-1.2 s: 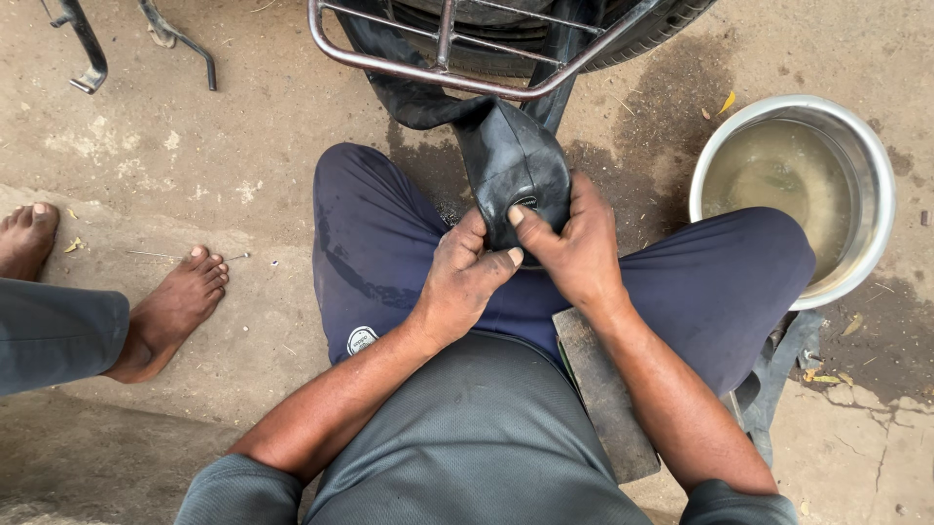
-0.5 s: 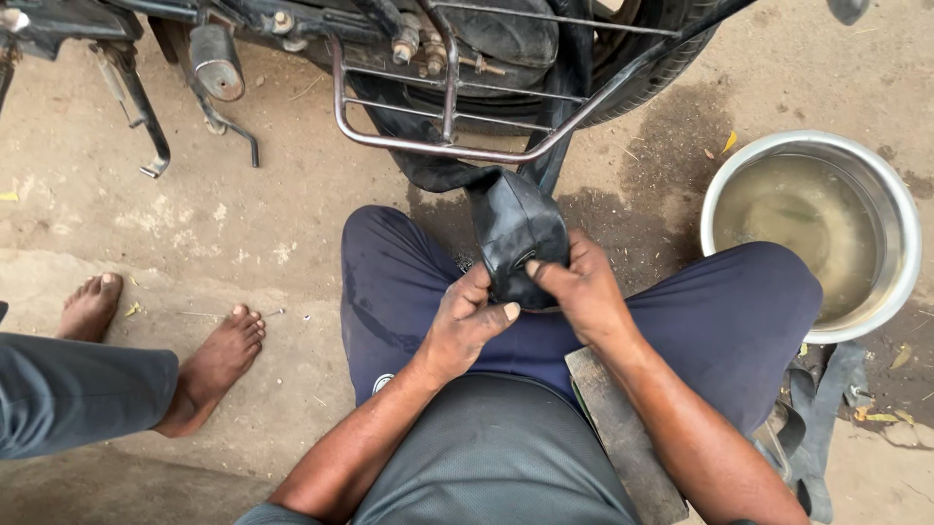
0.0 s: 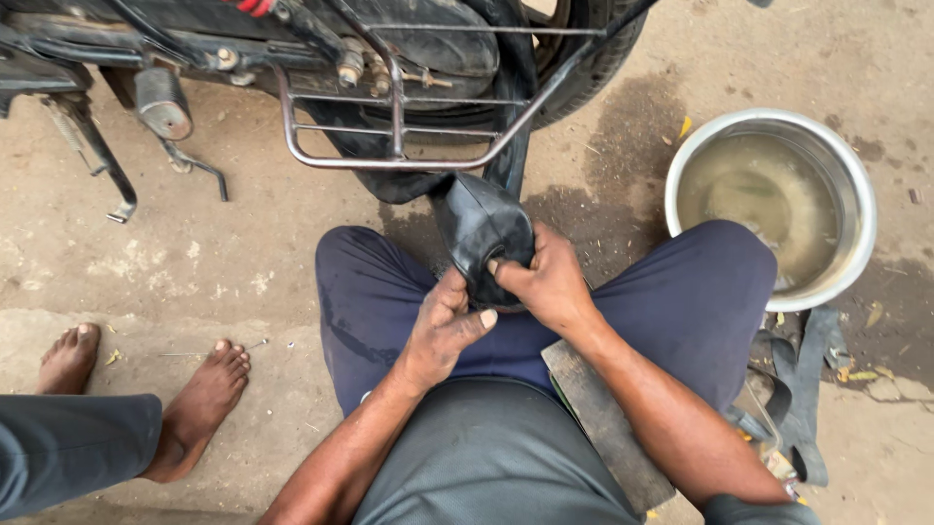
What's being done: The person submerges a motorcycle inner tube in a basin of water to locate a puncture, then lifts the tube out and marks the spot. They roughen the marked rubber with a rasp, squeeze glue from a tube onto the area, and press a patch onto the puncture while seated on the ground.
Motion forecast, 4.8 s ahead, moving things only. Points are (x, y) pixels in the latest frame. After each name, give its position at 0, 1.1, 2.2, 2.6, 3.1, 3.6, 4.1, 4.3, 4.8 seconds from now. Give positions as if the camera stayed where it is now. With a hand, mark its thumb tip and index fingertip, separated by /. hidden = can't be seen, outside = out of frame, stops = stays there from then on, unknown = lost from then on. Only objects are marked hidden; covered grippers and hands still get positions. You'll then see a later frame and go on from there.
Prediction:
black rubber inner tube: (479, 216) (474, 211) (478, 218) (451, 221) (447, 223) (483, 216) (476, 207) (475, 205) (444, 221)
left hand: (494, 318)/(501, 259) (486, 322)/(499, 250) (472, 316)/(485, 246) (459, 263)/(455, 244) (450, 247)/(456, 237) (479, 258)/(484, 242) (468, 247)/(498, 245) (465, 251)/(495, 253) (464, 263)/(460, 236)
right hand: (495, 264)/(500, 239) (494, 258)/(499, 239) (477, 253)/(481, 238) (468, 284)/(467, 254) (467, 275)/(476, 274) (504, 248)/(504, 241) (504, 242)/(501, 232) (492, 247)/(504, 229) (517, 265)/(504, 233)

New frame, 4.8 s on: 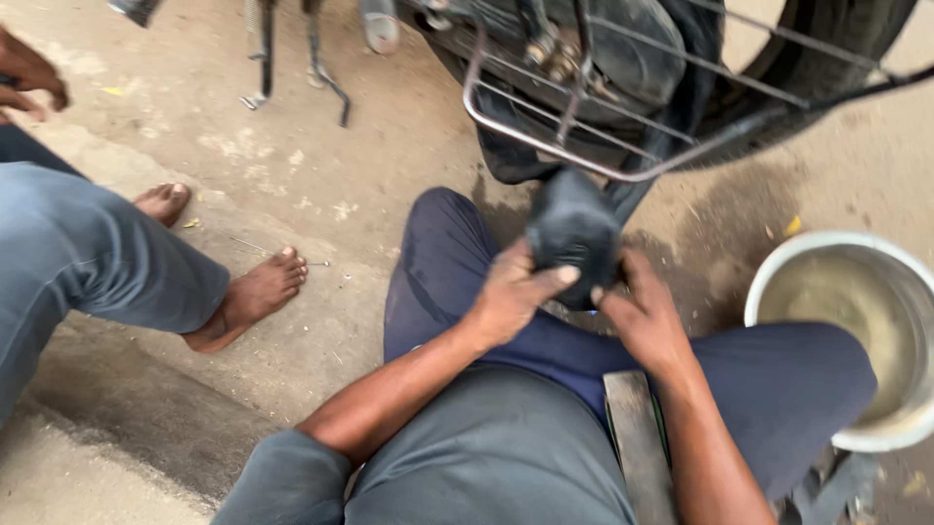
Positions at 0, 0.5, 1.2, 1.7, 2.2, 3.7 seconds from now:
black rubber inner tube: (569, 222) (393, 41) (440, 53) stops
flat grey rectangular rasp block: (639, 449) (639, 449) (639, 449) (752, 471) hidden hidden
left hand: (564, 267)/(566, 242) outside (473, 186)/(454, 160) (471, 198)/(468, 186) (506, 270)/(508, 232) (611, 161)/(602, 123)
right hand: (605, 290)/(605, 256) (677, 274)/(666, 256) (676, 435)/(705, 412) outside/(815, 517) (785, 494)/(811, 491) (679, 169)/(695, 148)

